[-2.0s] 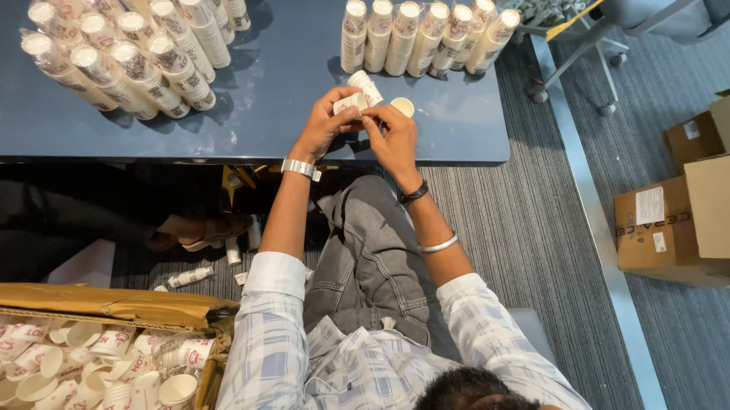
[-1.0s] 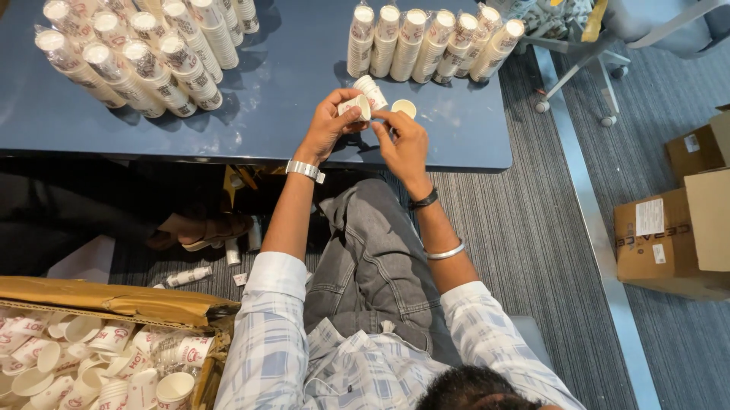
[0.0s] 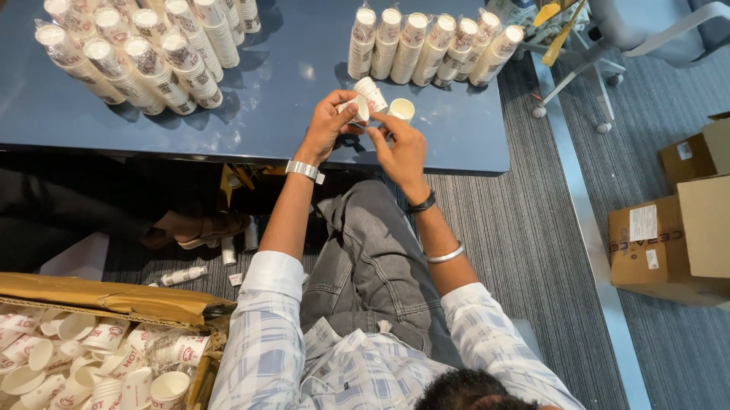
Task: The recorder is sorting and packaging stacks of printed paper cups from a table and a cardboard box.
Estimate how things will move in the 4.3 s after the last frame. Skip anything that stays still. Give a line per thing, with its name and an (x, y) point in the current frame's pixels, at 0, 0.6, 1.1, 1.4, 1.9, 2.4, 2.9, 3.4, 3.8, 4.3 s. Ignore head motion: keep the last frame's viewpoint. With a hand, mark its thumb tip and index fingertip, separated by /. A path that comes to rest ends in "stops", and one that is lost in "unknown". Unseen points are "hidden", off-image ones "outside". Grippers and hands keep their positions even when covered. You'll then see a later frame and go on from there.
short stack of paper cups: (355, 109) (396, 108) hidden hidden hidden hidden hidden hidden hidden hidden
short stack of paper cups: (370, 92) (364, 101) (376, 133) (360, 132) (342, 124) (349, 119) (346, 123) stops
left hand: (355, 104)/(359, 97) (376, 119)/(359, 79) (370, 149)/(375, 107) (376, 132)/(375, 110) (356, 118)/(346, 101) (357, 115)/(356, 106) (349, 112)/(354, 108) (346, 110)/(355, 110) (343, 109)/(352, 113) (328, 101)/(350, 108)
right hand: (371, 127)/(373, 113) (411, 122)/(401, 113) (384, 134)/(390, 109) (377, 140)/(374, 132) (418, 102)/(419, 92) (381, 125)/(377, 114) (410, 109)/(408, 98) (366, 130)/(364, 119) (392, 108)/(390, 102) (380, 121)/(376, 110)

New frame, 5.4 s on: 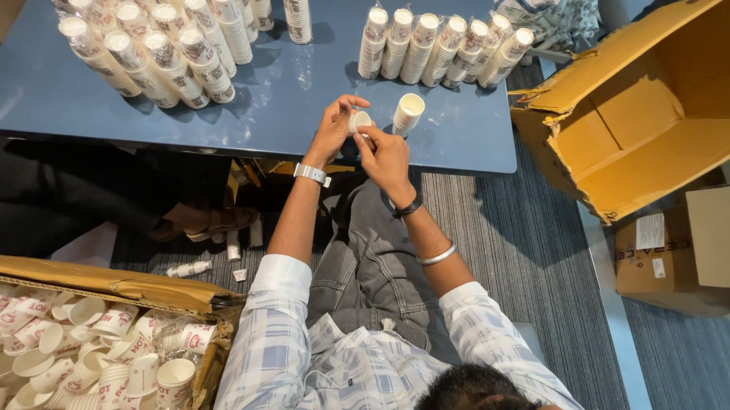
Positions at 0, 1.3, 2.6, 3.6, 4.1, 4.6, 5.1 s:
bunch of nested paper cups: hidden hidden outside (309, 96) (314, 98) (311, 96) (321, 88)
single paper cup: hidden hidden hidden (313, 84) (348, 100) (514, 131) (606, 144)
small stack of paper cups: hidden hidden hidden (303, 123) (324, 110) stops
left hand: (344, 101)/(364, 105) (58, 187)/(53, 168) outside (294, 73)/(317, 87) (317, 88)/(312, 85) (310, 88)/(304, 85) (322, 82)/(313, 77)
right hand: (357, 135)/(358, 129) (320, 203)/(312, 182) (306, 212)/(301, 201) (329, 95)/(323, 84) (367, 109)/(342, 105) (496, 137)/(517, 124) (600, 148)/(641, 149)

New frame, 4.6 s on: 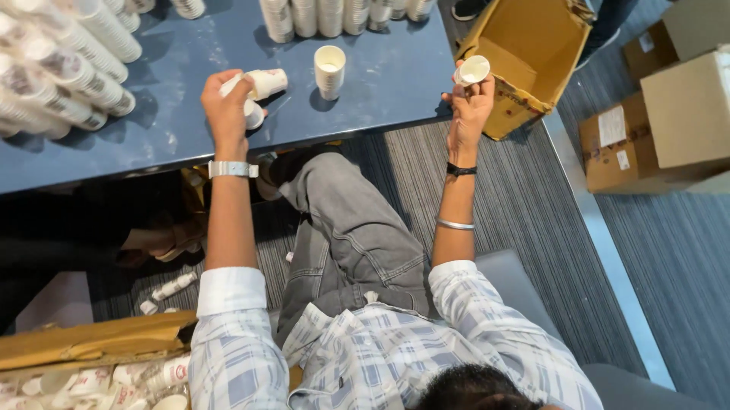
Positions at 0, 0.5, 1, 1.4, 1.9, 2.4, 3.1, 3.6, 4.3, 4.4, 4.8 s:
bunch of nested paper cups: (251, 85) (259, 73) (258, 70) (254, 70) (244, 68) (264, 65) (269, 70) (272, 65) (280, 70) stops
single paper cup: (472, 72) (570, 60) hidden hidden hidden hidden hidden hidden hidden hidden hidden
left hand: (247, 77)/(240, 74) (258, 67)/(246, 63) (251, 62)/(245, 61) (233, 53)/(247, 59) (224, 59)/(239, 60) (257, 56)/(263, 48) (274, 68)/(273, 54) (275, 62)/(276, 49) (283, 66)/(286, 54) stops
right hand: (455, 83)/(474, 63) (565, 66)/(605, 58) (431, 114)/(431, 110) (415, 127)/(426, 126) (286, 84)/(267, 62) (278, 75)/(279, 69) (287, 81)/(286, 75) (364, 19)/(363, 12) (296, 78)/(293, 71) (306, 68)/(303, 61) (358, 44)/(353, 38)

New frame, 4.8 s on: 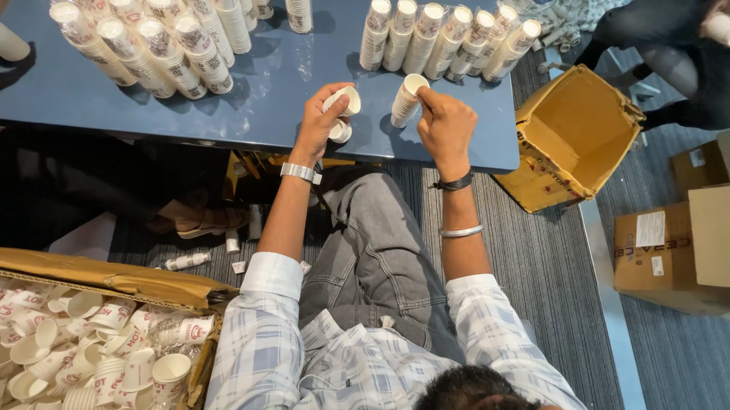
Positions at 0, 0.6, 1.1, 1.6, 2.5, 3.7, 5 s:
left hand: (347, 96)/(352, 88) (350, 99)/(357, 89) (344, 97)/(351, 88) (346, 98)/(355, 90) (343, 92)/(353, 88) (344, 88)/(360, 86) (334, 87)/(354, 87)
right hand: (424, 97)/(421, 90) (363, 114)/(362, 107) (431, 95)/(425, 85) (352, 117)/(352, 111) (376, 107)/(374, 96) (396, 100)/(391, 87) (344, 113)/(346, 109)

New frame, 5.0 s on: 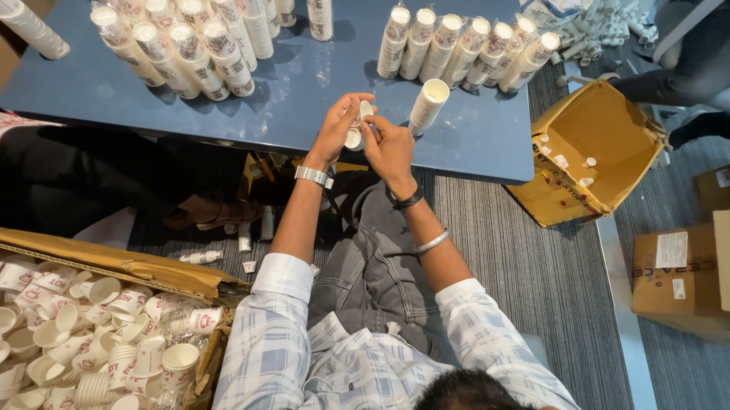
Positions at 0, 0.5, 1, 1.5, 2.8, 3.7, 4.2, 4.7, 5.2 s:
tall stack of paper cups: (428, 106) (428, 106) (428, 106) (428, 106) (428, 106) (428, 106) (428, 106) (420, 101) (399, 131)
small stack of paper cups: (354, 139) (354, 139) (355, 135) (365, 119) (361, 117) (360, 116) (437, 71) hidden hidden
left hand: (353, 98)/(372, 99) (361, 100)/(367, 95) (341, 96)/(370, 102) (360, 106)/(363, 93) (363, 113)/(371, 103) (359, 110)/(369, 100) (366, 113)/(369, 104) (390, 136)/(384, 106) (370, 133)/(389, 100)
right hand: (362, 123)/(363, 119) (455, 100)/(446, 84) (351, 143)/(359, 121) (355, 138)/(374, 115) (381, 124)/(381, 115) (402, 117)/(403, 105) (449, 83)/(448, 76) (434, 85)/(440, 67) (422, 133)/(395, 104)

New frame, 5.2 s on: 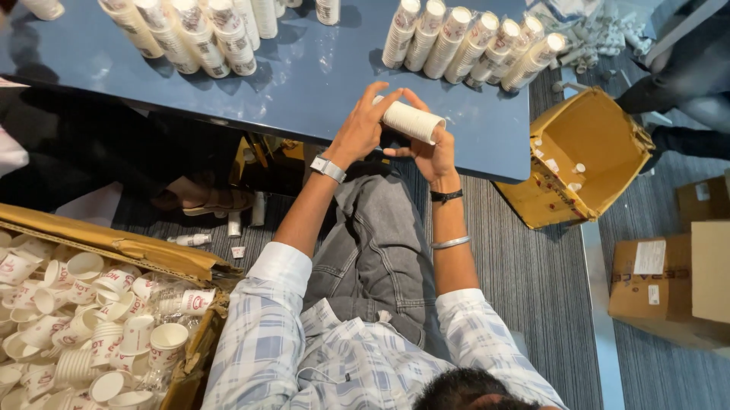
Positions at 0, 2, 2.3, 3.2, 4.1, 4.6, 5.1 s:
tall stack of paper cups: (409, 120) (394, 138) (403, 136) (456, 122) (439, 162) (408, 178) (404, 175)
clear plastic sleeve: hidden hidden (48, 200) (387, 144) (350, 112) (355, 111) (368, 107)
right hand: (431, 125)/(406, 94) (416, 140)/(410, 108) (425, 141)/(420, 111) (456, 133)/(466, 109) (450, 178)/(447, 145) (424, 192)/(410, 159) (412, 178)/(408, 156)

